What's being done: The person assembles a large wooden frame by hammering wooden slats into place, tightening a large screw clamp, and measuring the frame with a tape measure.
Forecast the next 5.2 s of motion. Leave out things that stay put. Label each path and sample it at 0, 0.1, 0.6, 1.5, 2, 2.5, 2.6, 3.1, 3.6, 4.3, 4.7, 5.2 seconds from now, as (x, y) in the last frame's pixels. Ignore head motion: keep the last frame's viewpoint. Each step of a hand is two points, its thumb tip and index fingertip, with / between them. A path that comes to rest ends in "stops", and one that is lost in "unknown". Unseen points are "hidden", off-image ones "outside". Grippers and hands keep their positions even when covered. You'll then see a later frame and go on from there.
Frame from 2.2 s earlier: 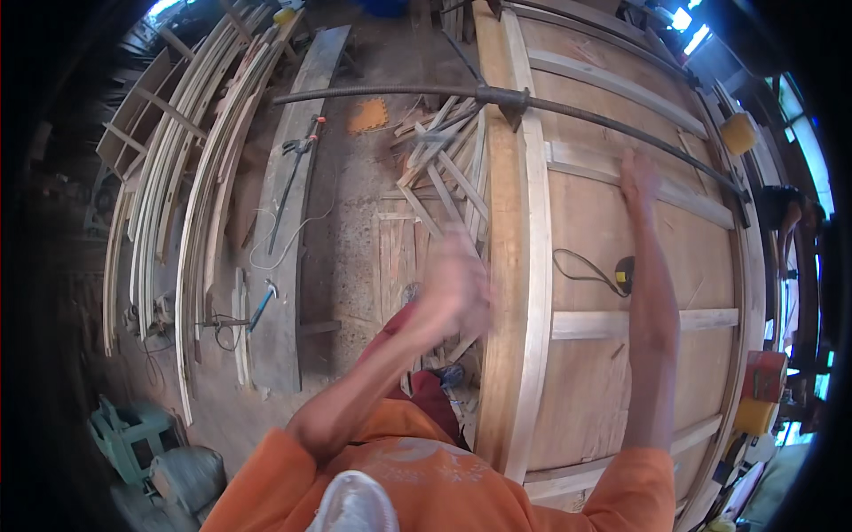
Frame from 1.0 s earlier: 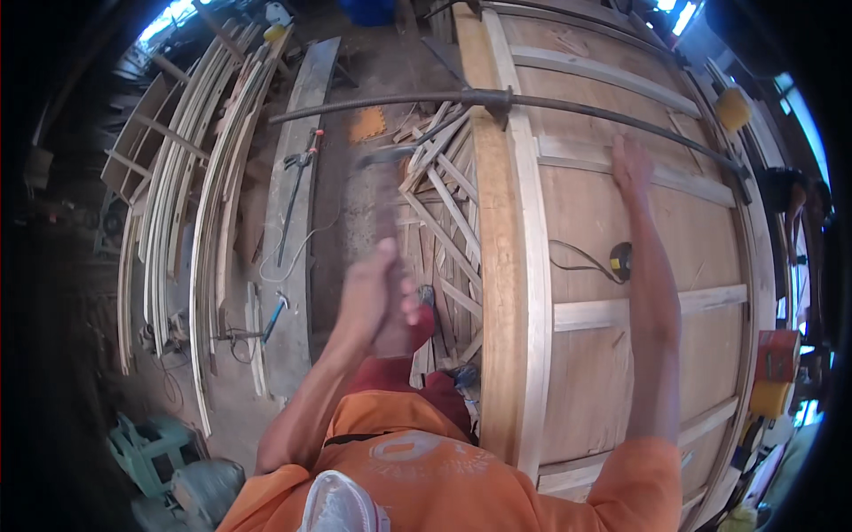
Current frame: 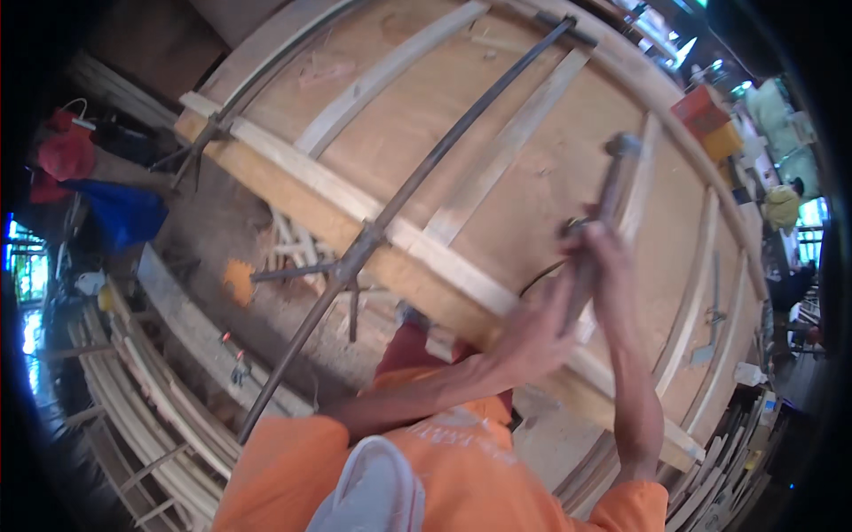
claw hammer with wooden handle: (596, 229) (628, 251) (653, 288) (649, 294) stops
long steel screw clamp with winged handle: (365, 245) (365, 245) (355, 249) (385, 238) (387, 243) (375, 235) (387, 228) (379, 245) (377, 249) (374, 246) (366, 251) (366, 251)
left hand: (562, 310)/(556, 253) (576, 334)/(578, 275) (244, 254)/(250, 244) (313, 253)/(331, 261) (318, 267)/(324, 273) (309, 258)/(328, 268) (350, 270)/(368, 281) (325, 304)/(334, 289) (334, 271)/(331, 279) (324, 267)/(315, 275) (309, 259)/(301, 249) (459, 335)/(487, 313)
right hand: (607, 222)/(584, 208) (630, 243)/(620, 232) (647, 286)/(657, 278) (289, 286)/(299, 277) (370, 310)/(379, 311) (325, 309)/(348, 280) (233, 303)/(258, 266) (294, 292)/(311, 280) (352, 294)/(365, 291) (377, 288)/(366, 323) (384, 294)/(372, 314) (563, 242)/(581, 218)

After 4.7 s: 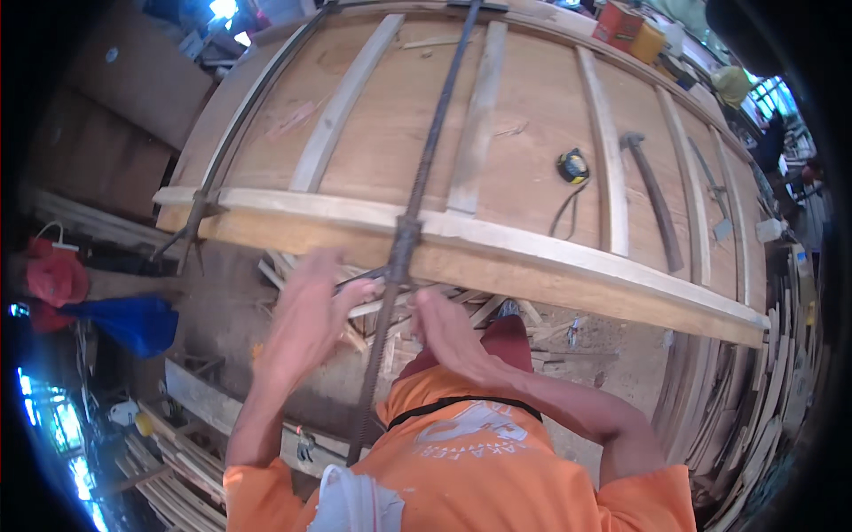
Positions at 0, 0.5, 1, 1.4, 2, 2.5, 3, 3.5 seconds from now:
black and yellow tape measure: (572, 166) (564, 165) (645, 213) (651, 282) (638, 265) (540, 82) (533, 83) (531, 89)
left hand: (351, 272)/(338, 268) (531, 267)/(544, 237) (621, 207)/(608, 183) (647, 257)/(633, 260) (428, 80)/(425, 81) (385, 181)/(370, 167) (387, 182)/(373, 170) (384, 187)/(370, 175)
right hand: (431, 285)/(425, 312) (562, 179)/(567, 152) (651, 201)/(610, 178) (645, 283)/(657, 208) (643, 220)/(625, 239) (546, 59)/(537, 68) (541, 59)/(531, 74) (537, 63)/(528, 79)

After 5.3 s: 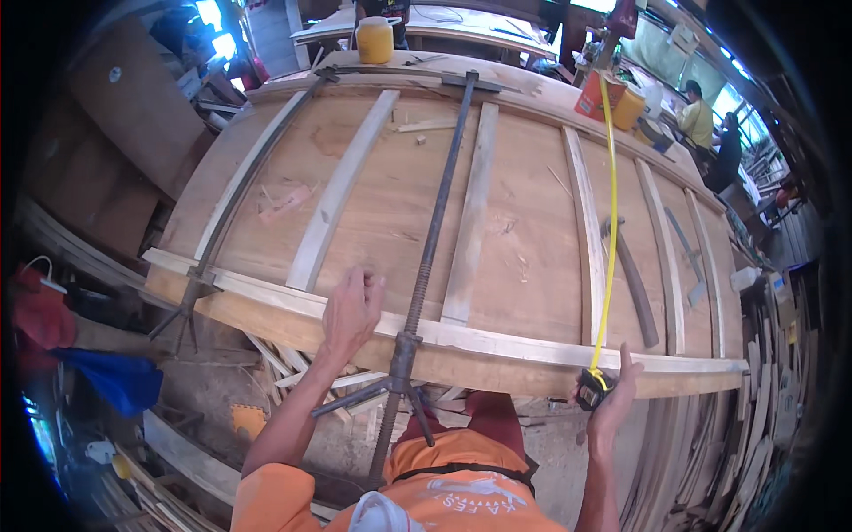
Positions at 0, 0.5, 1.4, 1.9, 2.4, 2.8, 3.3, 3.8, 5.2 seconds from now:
claw hammer with wooden handle: (634, 279) (634, 279) (634, 279) (637, 278) (620, 170) (535, 117) (521, 108) (549, 111) (550, 312)
black and yellow tape measure: (592, 390) (569, 334) (556, 243) stops
long steel screw clamp with winged handle: (403, 358) (403, 358) (380, 367) (384, 358) (364, 373) (382, 366) (379, 373) (383, 370) (402, 378)
left hand: (381, 278)/(370, 275) (364, 279)/(359, 272) (353, 486)/(360, 485) (361, 472)/(357, 489) (351, 490)/(350, 502) (357, 485)/(357, 503) (357, 490)/(360, 510) (359, 490)/(360, 503) (365, 468)/(316, 433)
right hand: (640, 359)/(623, 339) (582, 301)/(580, 290) (567, 328)/(564, 310) (625, 283)/(637, 270) (618, 161)/(609, 170) (513, 96)/(522, 104) (508, 88)/(514, 107) (530, 89)/(536, 106) (516, 328)/(513, 307)

